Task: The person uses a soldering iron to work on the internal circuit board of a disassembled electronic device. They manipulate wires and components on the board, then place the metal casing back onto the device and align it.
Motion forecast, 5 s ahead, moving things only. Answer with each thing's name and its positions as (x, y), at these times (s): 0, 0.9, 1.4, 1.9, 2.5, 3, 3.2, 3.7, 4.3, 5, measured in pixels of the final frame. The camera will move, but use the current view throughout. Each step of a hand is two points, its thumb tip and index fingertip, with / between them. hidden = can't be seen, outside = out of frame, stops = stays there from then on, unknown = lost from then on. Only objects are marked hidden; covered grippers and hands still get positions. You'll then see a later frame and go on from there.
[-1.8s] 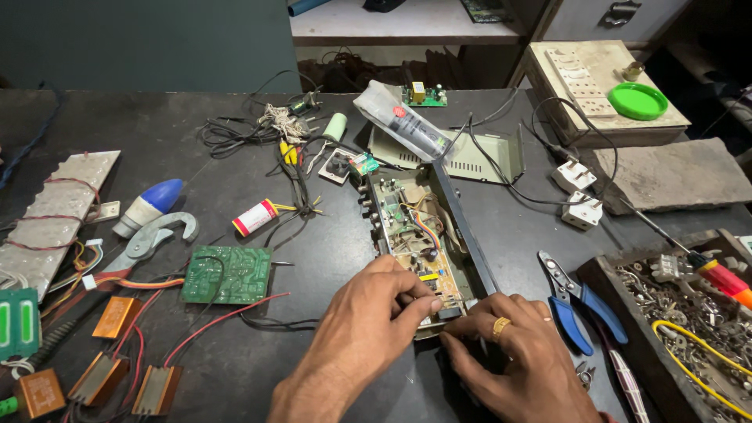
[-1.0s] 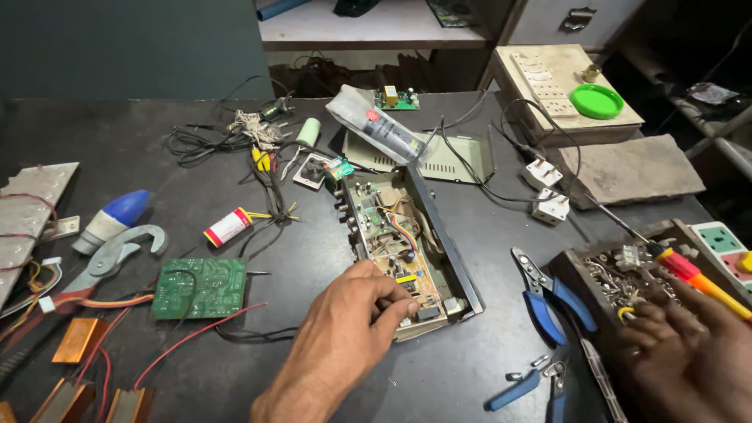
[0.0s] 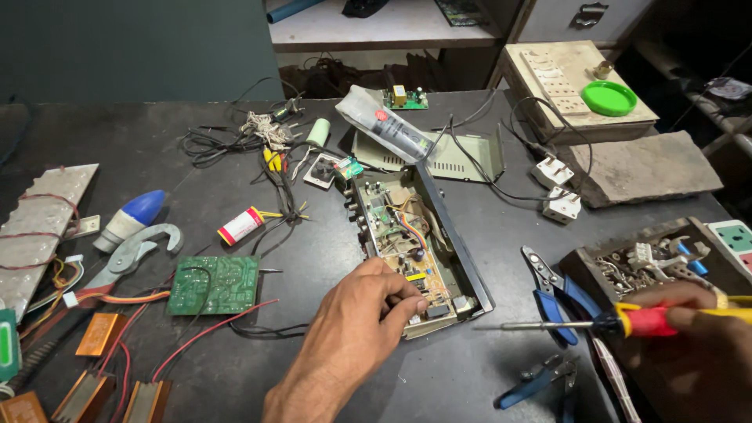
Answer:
red and yellow soldering iron: (637, 321) (561, 330) stops
right hand: (685, 318)/(646, 311) (581, 331)/(567, 320) (579, 329)/(566, 320) stops

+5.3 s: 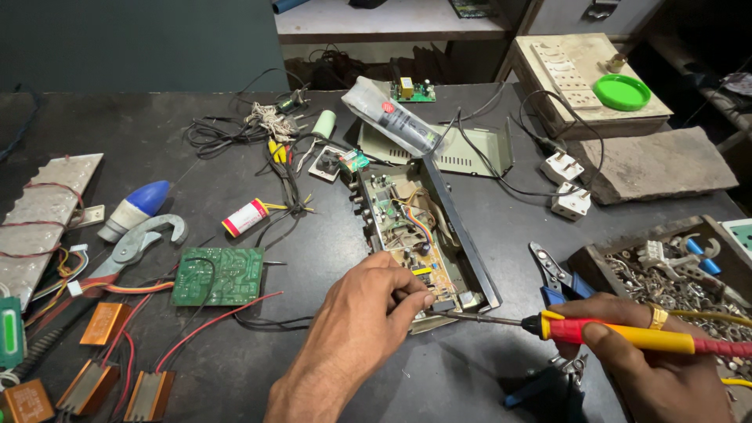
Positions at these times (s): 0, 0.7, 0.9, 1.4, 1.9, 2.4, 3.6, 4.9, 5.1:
red and yellow soldering iron: (565, 329) (567, 334) (565, 333) (565, 334) (565, 335) (564, 334) (564, 342) (698, 258) (718, 243)
right hand: (586, 328)/(579, 320) (589, 331)/(573, 321) (587, 332)/(574, 322) (586, 331)/(576, 325) (585, 331)/(574, 325) (585, 330)/(575, 324) (586, 345)/(570, 331) (749, 260)/(704, 244) (740, 247)/(734, 242)

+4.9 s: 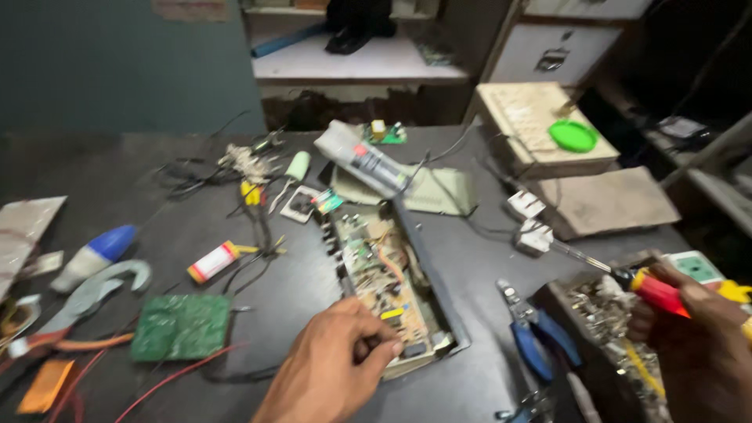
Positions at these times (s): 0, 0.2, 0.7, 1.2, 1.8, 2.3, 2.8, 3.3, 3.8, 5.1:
red and yellow soldering iron: (653, 289) (668, 274) (632, 251) (640, 257) (633, 264) (645, 268) (554, 410) (542, 408) (539, 410) (534, 408)
black power cord: (242, 377) (240, 377) (269, 371) (241, 375) stops
right hand: (696, 291)/(657, 275) (687, 279)/(682, 273) (635, 245)/(632, 248) (641, 254)/(641, 260) (627, 253)/(631, 265) (645, 262)/(650, 268) (566, 412)/(562, 400) (546, 408)/(544, 396) (537, 412)/(536, 397) (531, 405)/(533, 393)

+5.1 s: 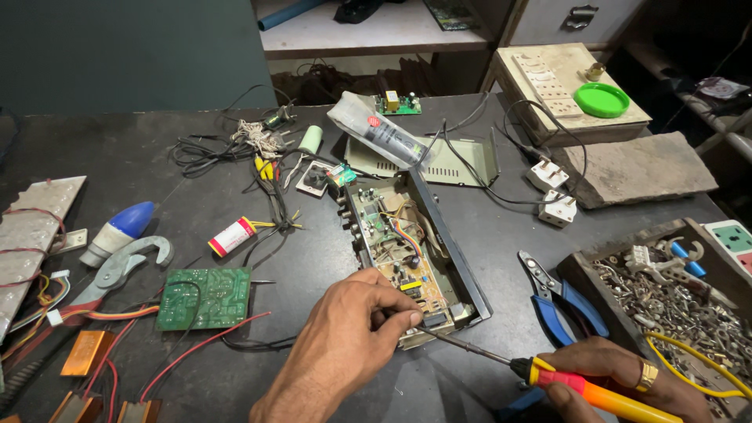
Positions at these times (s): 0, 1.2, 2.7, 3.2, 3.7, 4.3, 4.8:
right hand: (551, 376)/(554, 364) (551, 379)/(555, 365) (549, 381)/(553, 368) (549, 380)/(554, 367) (551, 381)/(556, 368) (547, 385)/(553, 372) (549, 391)/(549, 374)

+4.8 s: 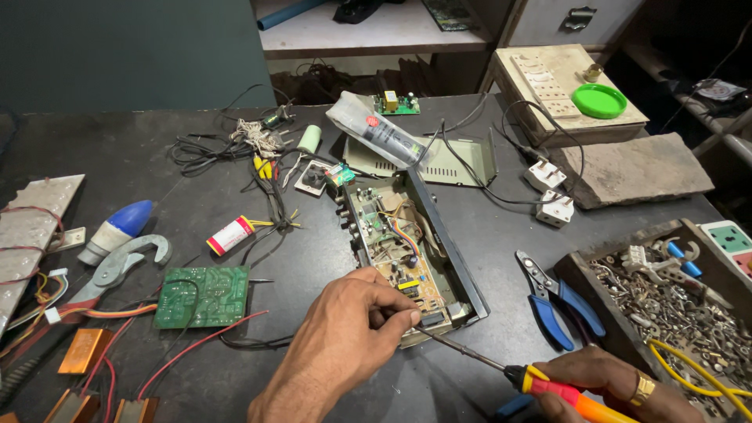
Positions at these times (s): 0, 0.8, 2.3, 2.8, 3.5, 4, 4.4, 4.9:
red and yellow soldering iron: (548, 387) (548, 388) (554, 390) (548, 388) (547, 387) (548, 386) (549, 387) (576, 393)
right hand: (546, 390)/(546, 374) (546, 394)/(548, 376) (553, 395)/(553, 381) (550, 390)/(549, 374) (546, 377)/(551, 375) (543, 382)/(552, 373) (545, 383)/(553, 374) (576, 390)/(576, 376)

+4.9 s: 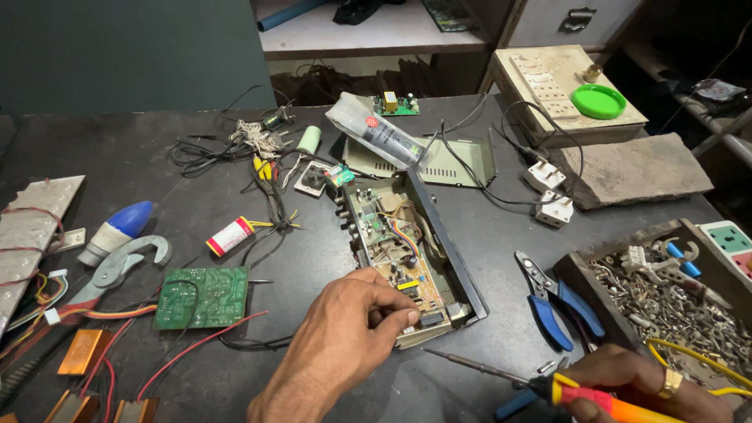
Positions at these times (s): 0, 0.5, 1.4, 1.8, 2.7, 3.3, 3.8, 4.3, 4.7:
red and yellow soldering iron: (576, 394) (667, 342) (707, 250) (702, 247) (675, 233) stops
open metal device chassis with circuit boards: (410, 254) (410, 254) (411, 259) (415, 277) (423, 300) (422, 298) stops
black power cord: (257, 344) (254, 345) (250, 344) (228, 349) (301, 316) (327, 317) (334, 311) (336, 311) (342, 311)
left hand: (414, 316)/(409, 309) (408, 311)/(405, 301) (391, 322)/(365, 301) (366, 326)/(352, 302) (324, 318)/(320, 304) (329, 315)/(327, 305) (324, 309)/(324, 300) (322, 309)/(320, 300) (327, 312)/(329, 301)
right hand: (576, 390)/(575, 377) (675, 349)/(661, 333) (737, 254)/(702, 252) (709, 284)/(690, 264) (418, 360)/(415, 340) (418, 373)/(418, 344) (412, 379)/(418, 350) (383, 362)/(389, 326) (380, 343)/(382, 313)

